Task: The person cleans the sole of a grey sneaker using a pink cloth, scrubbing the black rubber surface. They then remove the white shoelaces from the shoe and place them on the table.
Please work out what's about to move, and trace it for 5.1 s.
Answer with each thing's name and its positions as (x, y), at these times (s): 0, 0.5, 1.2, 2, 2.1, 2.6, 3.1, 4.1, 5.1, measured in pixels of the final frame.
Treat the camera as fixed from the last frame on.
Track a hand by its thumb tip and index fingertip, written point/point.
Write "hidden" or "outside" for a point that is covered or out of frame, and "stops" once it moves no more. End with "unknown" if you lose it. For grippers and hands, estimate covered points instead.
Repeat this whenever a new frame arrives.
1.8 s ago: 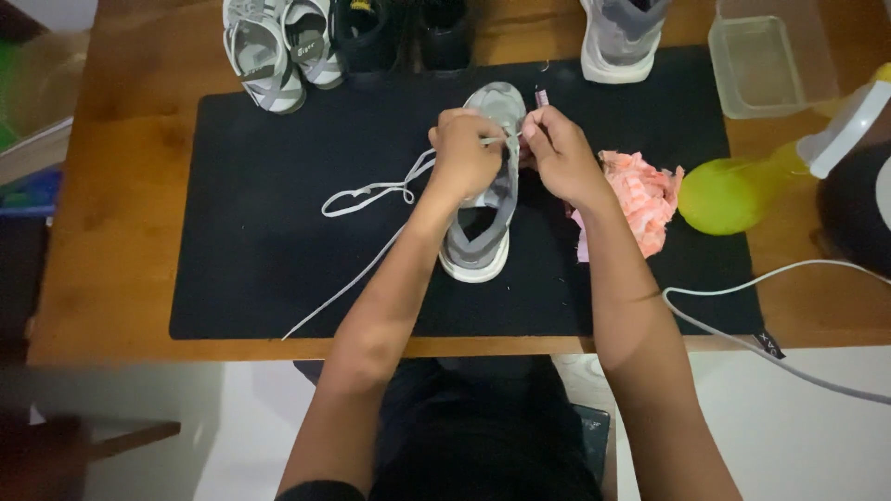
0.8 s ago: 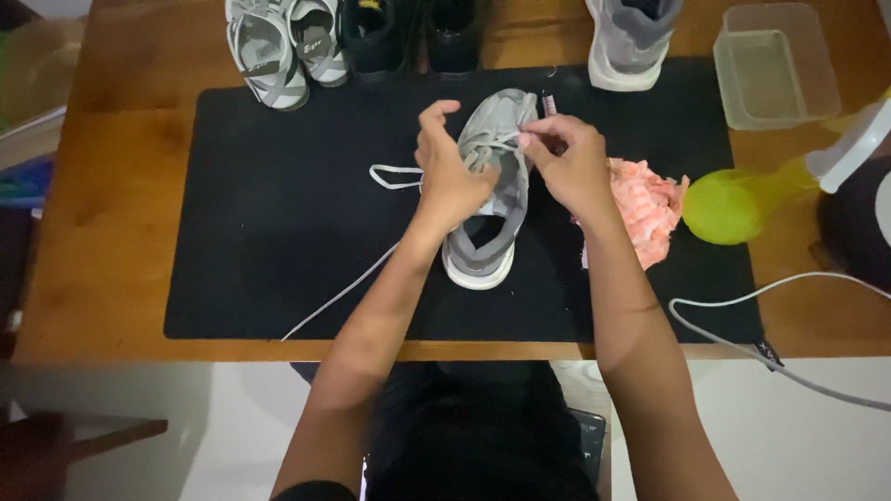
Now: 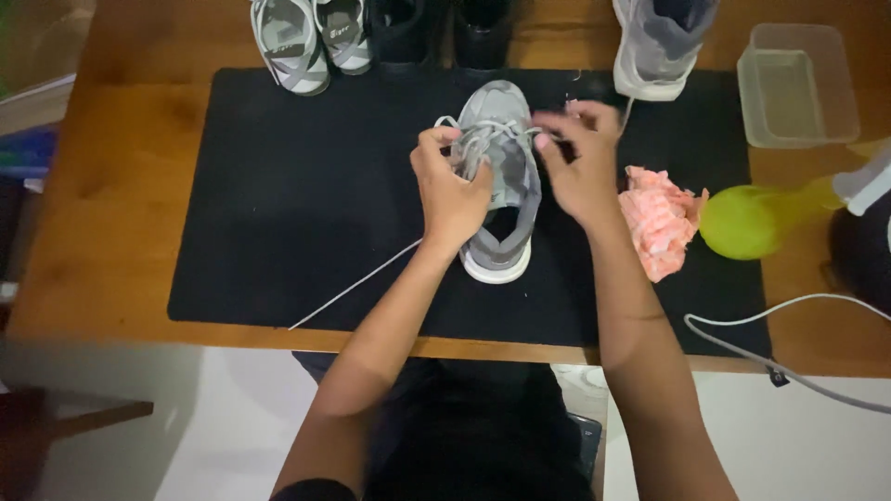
grey sneaker: (497, 182) (501, 187) (479, 172) (494, 178) (496, 180) (495, 181) stops
white shoelace: (490, 132) (527, 139) (492, 117) (508, 129) (508, 129) (514, 130) (516, 134) (536, 137) (498, 140)
left hand: (484, 164)/(455, 130) (474, 161)/(457, 145) (446, 165)/(432, 160) (460, 164)/(443, 173) (459, 166)/(442, 179) (460, 165)/(440, 170) (461, 172)/(449, 177) (463, 165)/(421, 130) (469, 153)/(480, 140)
right hand: (539, 135)/(537, 116) (706, 98)/(694, 96) (626, 122)/(668, 77) (540, 121)/(538, 123) (553, 118)/(550, 121) (588, 135)/(588, 128) (557, 127)/(541, 129) (670, 112)/(679, 106) (514, 144)/(511, 132)

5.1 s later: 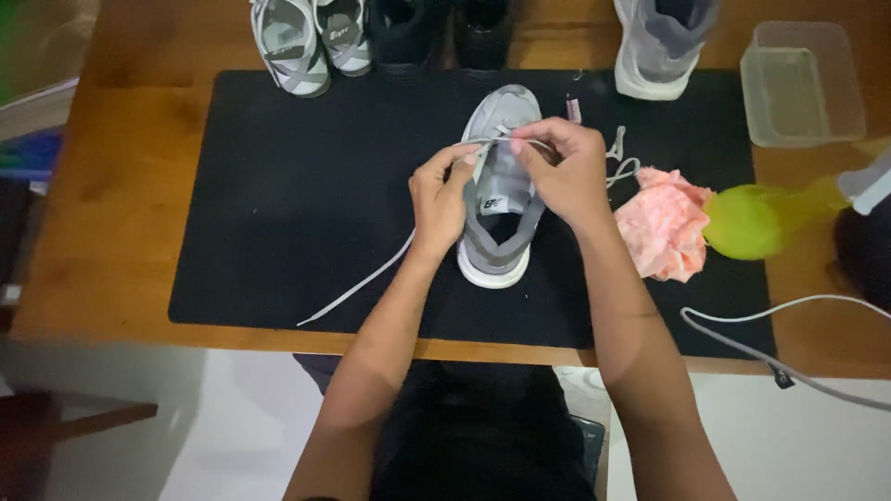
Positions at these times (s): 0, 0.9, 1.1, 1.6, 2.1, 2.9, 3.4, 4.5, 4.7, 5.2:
white shoelace: (498, 141) (491, 148) (490, 148) (488, 146) (474, 146) (439, 149) (405, 168) (404, 185) (393, 190) (370, 197)
left hand: (470, 154)/(480, 141) (470, 156)/(479, 143) (474, 159)/(478, 142) (477, 143)/(483, 138) (430, 149)/(438, 147) (388, 134)/(388, 146) (160, 217)/(179, 230) (360, 208)/(344, 224) (309, 228)/(303, 240) (239, 250)/(236, 248)
right hand: (515, 144)/(511, 132) (500, 149)/(498, 149) (503, 147)/(497, 146) (493, 150)/(491, 148) (495, 149)/(492, 142) (493, 152)/(484, 145) (487, 149)/(481, 146) (488, 156)/(484, 154) stops

